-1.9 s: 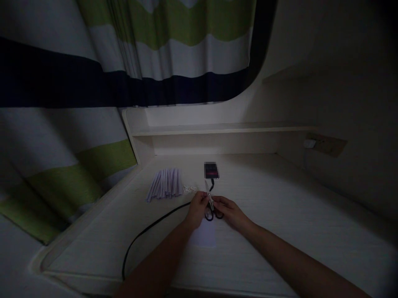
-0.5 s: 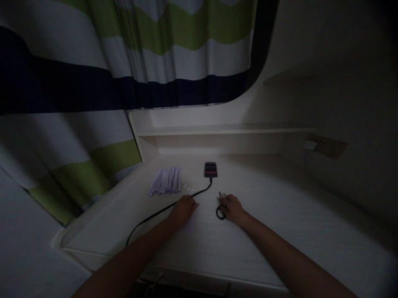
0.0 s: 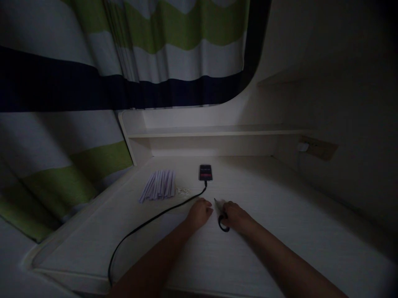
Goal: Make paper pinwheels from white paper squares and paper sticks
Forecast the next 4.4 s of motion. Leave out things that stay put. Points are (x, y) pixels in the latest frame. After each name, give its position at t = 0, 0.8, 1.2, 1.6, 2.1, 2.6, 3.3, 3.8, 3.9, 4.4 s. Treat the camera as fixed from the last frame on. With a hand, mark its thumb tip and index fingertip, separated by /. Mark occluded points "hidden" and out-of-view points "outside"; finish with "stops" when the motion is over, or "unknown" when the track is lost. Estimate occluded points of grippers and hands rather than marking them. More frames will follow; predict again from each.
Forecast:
black-handled scissors: (221, 214) (226, 213) (225, 213) (227, 219) stops
stack of white paper squares: (172, 223) (173, 236) (173, 238) (175, 235) (181, 233) (176, 239) (174, 252) (162, 259) (171, 253) (171, 253)
left hand: (211, 209)/(213, 207) (179, 252)/(183, 225) (177, 249)/(182, 227) (178, 246)/(181, 224) (179, 245)/(183, 217) (180, 244)/(183, 223) (180, 239)/(185, 232) (176, 247)/(183, 228) (175, 240)/(181, 226) (167, 250)/(180, 224)
right hand: (224, 221)/(223, 214) (228, 218)/(228, 212) (228, 218)/(227, 213) (228, 221)/(227, 216) (224, 206)/(225, 206) (213, 219)/(213, 222) (191, 240)/(186, 231) unknown

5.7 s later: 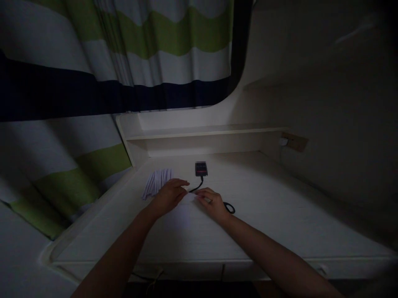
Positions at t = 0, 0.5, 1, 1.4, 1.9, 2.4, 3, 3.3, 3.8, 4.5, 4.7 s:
black-handled scissors: (226, 206) (226, 206) (226, 206) (226, 206) (226, 206) (226, 206) (226, 206) (226, 206) (226, 206) (223, 203) (218, 203)
white paper square: (190, 195) (208, 185) (203, 186) (209, 194) (210, 194) (209, 194) (210, 195) (209, 195) (201, 188) (198, 184) (198, 184)
left hand: (187, 193)/(188, 195) (203, 190)/(202, 189) (200, 189)/(201, 190) (205, 195)/(204, 197) (205, 195)/(204, 196) (204, 194)/(202, 197) (206, 195)/(207, 194) (208, 198)/(209, 197) (202, 192)/(201, 192) (199, 189)/(199, 188) (200, 190)/(202, 188)
right hand: (197, 198)/(195, 196) (218, 189)/(213, 187) (218, 189)/(212, 184) (215, 188)/(216, 192) (215, 187)/(216, 191) (217, 186)/(217, 187) (217, 185)/(218, 188) (218, 183)/(217, 188) (216, 199)/(220, 199) (218, 198)/(218, 198) (213, 196)/(211, 197)

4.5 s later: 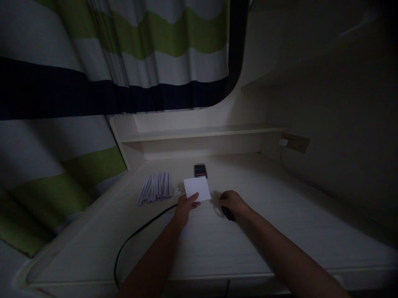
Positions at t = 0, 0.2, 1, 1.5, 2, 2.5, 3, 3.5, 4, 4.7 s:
black-handled scissors: (225, 209) (220, 209) (207, 208) (221, 188) (223, 188) (210, 197) (206, 199) stops
white paper square: (197, 189) (197, 188) (191, 186) (201, 191) (209, 192) (188, 184) stops
left hand: (198, 194)/(198, 193) (200, 195)/(201, 193) (195, 191)/(195, 188) (200, 197)/(200, 194) (207, 201)/(208, 201) (193, 191)/(195, 194) (196, 192)/(197, 193) stops
right hand: (218, 203)/(219, 203) (214, 202)/(211, 202) (211, 213)/(202, 205) (216, 191)/(216, 188) (216, 193)/(219, 186) (208, 200)/(207, 202) (206, 204)/(203, 205) stops

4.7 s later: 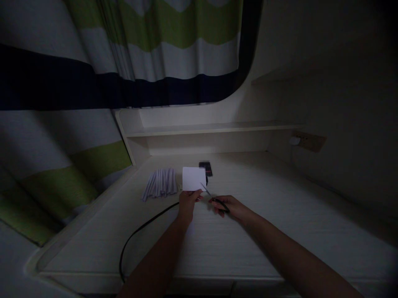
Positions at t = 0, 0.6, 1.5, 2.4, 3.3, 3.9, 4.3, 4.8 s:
left hand: (202, 190)/(203, 192) (202, 190)/(202, 192) (202, 189)/(202, 193) (202, 190)/(202, 194) (204, 192)/(203, 194) (204, 192)/(203, 196) (203, 190)/(204, 194) (197, 186)/(195, 188)

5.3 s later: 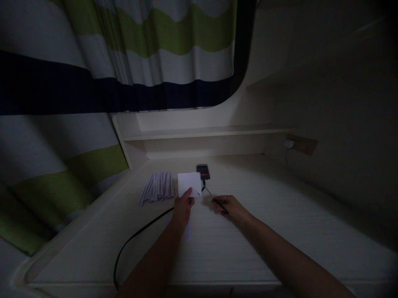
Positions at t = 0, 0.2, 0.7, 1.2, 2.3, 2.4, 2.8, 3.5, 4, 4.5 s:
black-handled scissors: (214, 199) (225, 188) (224, 188) (226, 188) (212, 201) (211, 203) stops
white paper square: (190, 185) (204, 192) (210, 197) (210, 199) (189, 182) (189, 182) (191, 183) stops
left hand: (193, 190)/(191, 191) (203, 197)/(203, 198) (205, 198)/(205, 194) (200, 192)/(202, 193) (198, 192)/(199, 193) (198, 192)/(199, 192) (198, 192)/(199, 194) (200, 194)/(201, 193) stops
right hand: (212, 204)/(212, 204) (220, 190)/(218, 192) (219, 198)/(220, 190) (221, 195)/(223, 188) (208, 209)/(207, 205) (208, 210)/(207, 207) (207, 213)/(206, 209) stops

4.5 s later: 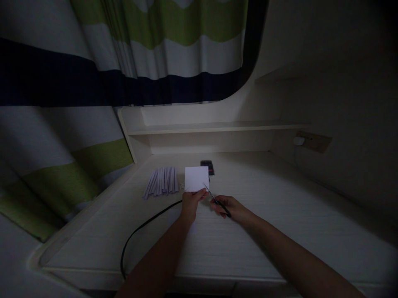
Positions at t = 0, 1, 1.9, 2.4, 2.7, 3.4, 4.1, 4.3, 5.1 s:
black-handled scissors: (215, 199) (216, 198) (216, 200) (225, 188) (232, 183) (232, 184) (217, 200) stops
white paper square: (197, 180) (198, 180) (198, 180) (199, 181) (219, 201) (215, 188) (195, 177) stops
left hand: (206, 189)/(206, 190) (208, 190)/(207, 190) (199, 185)/(198, 183) (200, 186)/(199, 183) (216, 204)/(217, 198) (217, 197)/(217, 197) (204, 188)/(204, 188) stops
right hand: (212, 206)/(212, 206) (213, 206)/(214, 204) (212, 207)/(215, 207) (220, 194)/(219, 193) (226, 192)/(225, 185) (225, 191)/(227, 184) (213, 208)/(213, 203) stops

